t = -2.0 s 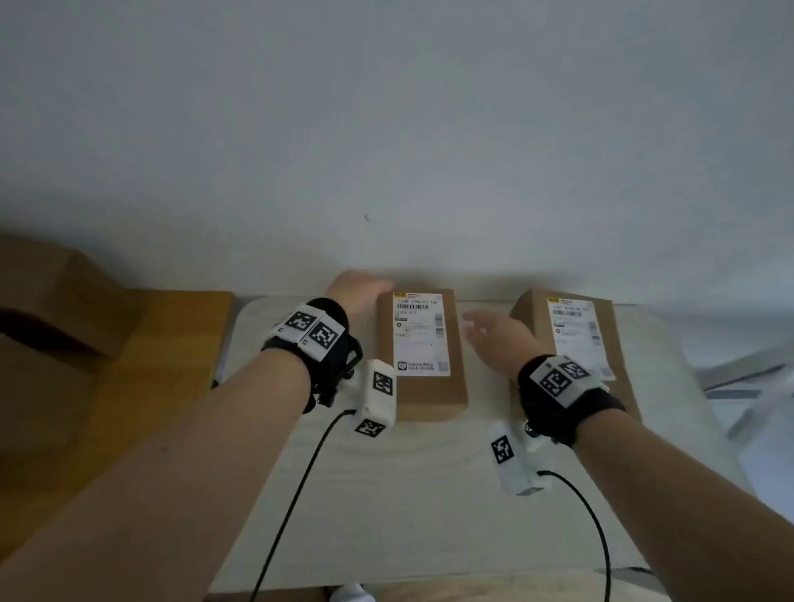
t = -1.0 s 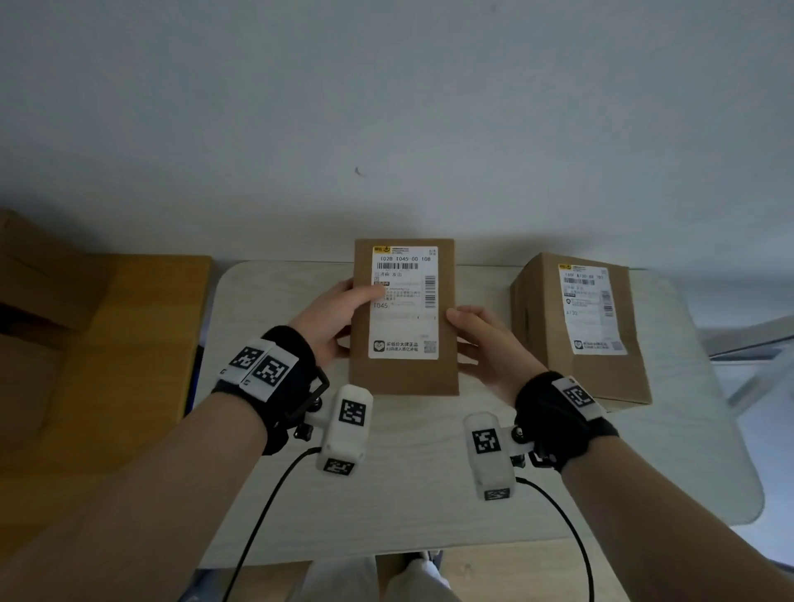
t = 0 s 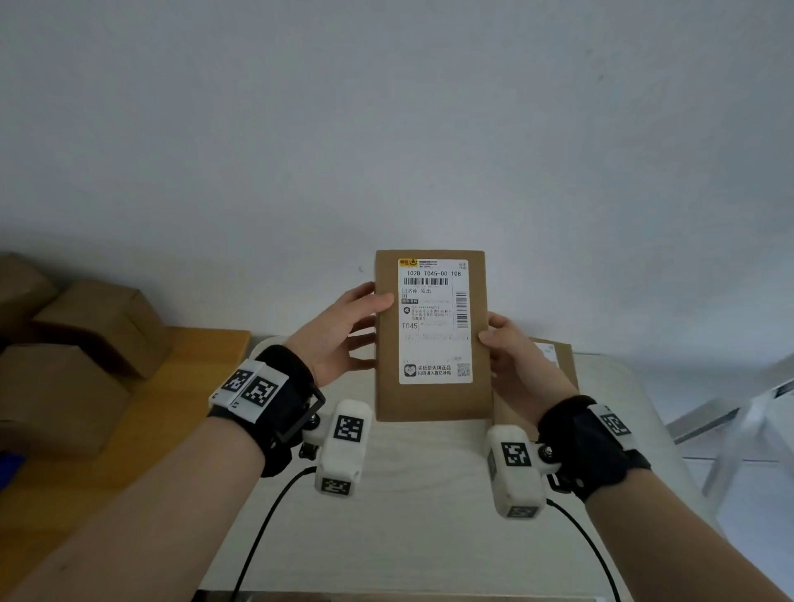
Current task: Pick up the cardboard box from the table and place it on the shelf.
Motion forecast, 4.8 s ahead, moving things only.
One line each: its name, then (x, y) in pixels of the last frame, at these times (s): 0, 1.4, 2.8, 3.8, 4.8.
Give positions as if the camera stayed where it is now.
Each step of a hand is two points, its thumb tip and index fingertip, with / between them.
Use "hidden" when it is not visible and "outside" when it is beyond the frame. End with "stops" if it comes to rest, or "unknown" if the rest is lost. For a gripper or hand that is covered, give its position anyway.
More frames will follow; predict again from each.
smaller cardboard box with white label: (432, 334) outside hidden hidden hidden
left hand: (393, 299)/(396, 288) (737, 571)/(704, 558) unknown
right hand: (477, 335)/(463, 317) outside unknown

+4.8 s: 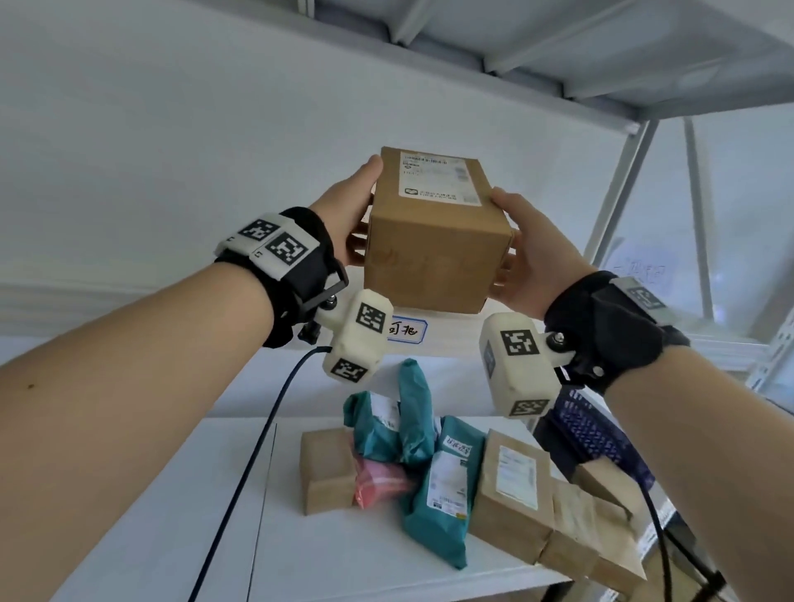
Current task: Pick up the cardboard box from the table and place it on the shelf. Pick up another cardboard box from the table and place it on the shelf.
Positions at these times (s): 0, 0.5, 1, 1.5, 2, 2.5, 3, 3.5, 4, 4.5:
smaller cardboard box with white label: (435, 231) (413, 244) (408, 254) (408, 249) (387, 251) (387, 251) hidden hidden hidden hidden
left hand: (383, 154)/(405, 196) (372, 172)/(389, 202) (385, 196)/(378, 208) (380, 173)/(372, 204) (341, 155)/(333, 141) outside unknown
right hand: (487, 192)/(472, 223) (461, 202)/(445, 228) (446, 210)/(437, 220) (447, 201)/(438, 220) (444, 211)/(420, 201) (45, 502)/outside outside unknown

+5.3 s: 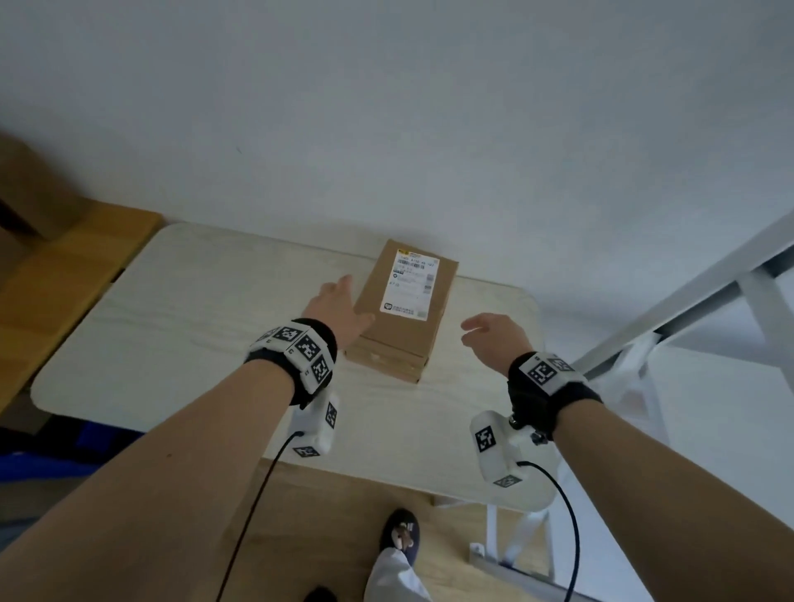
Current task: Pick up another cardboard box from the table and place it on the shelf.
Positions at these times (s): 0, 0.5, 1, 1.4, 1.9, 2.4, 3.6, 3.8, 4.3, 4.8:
larger taped cardboard box with white label: (403, 308) (406, 305) (410, 314) (443, 281) (440, 261) (431, 255) (467, 246) (485, 270) (593, 435) hidden
left hand: (372, 313)/(347, 275) (391, 291)/(367, 289) (400, 293)/(373, 303) (422, 255)/(403, 268) (400, 210)/(405, 233) (387, 198)/(394, 223) (419, 191)/(412, 203) (436, 212)/(426, 221) (533, 362)/(493, 317) unknown
right hand: (465, 336)/(459, 327) (441, 298)/(442, 316) (444, 300)/(449, 310) (484, 267)/(481, 271) (492, 254)/(490, 255) (484, 247)/(486, 246) (537, 232)/(521, 235) (564, 264)/(547, 263) (753, 506)/(670, 415) unknown

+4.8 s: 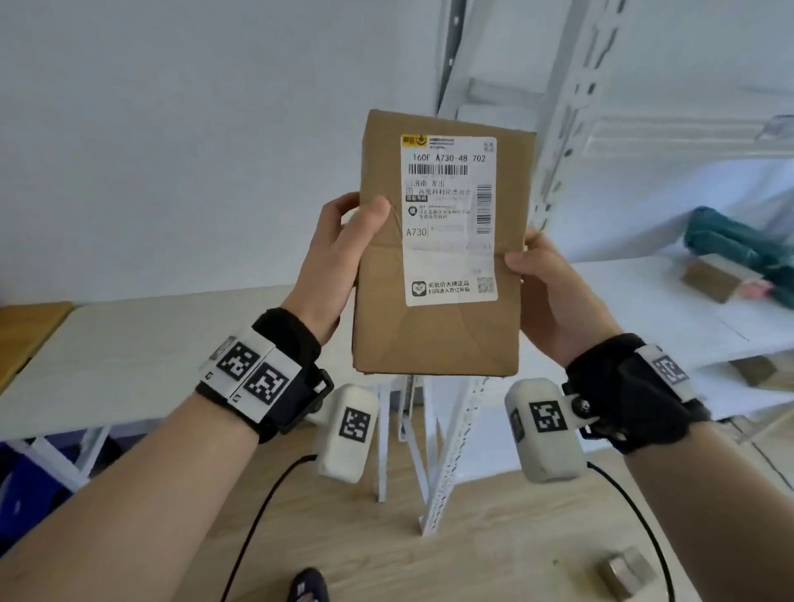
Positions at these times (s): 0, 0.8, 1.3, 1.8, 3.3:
larger taped cardboard box with white label: (443, 245) outside outside outside outside
left hand: (391, 196)/(381, 203) outside outside outside outside
right hand: (500, 263)/(502, 247) outside outside outside outside

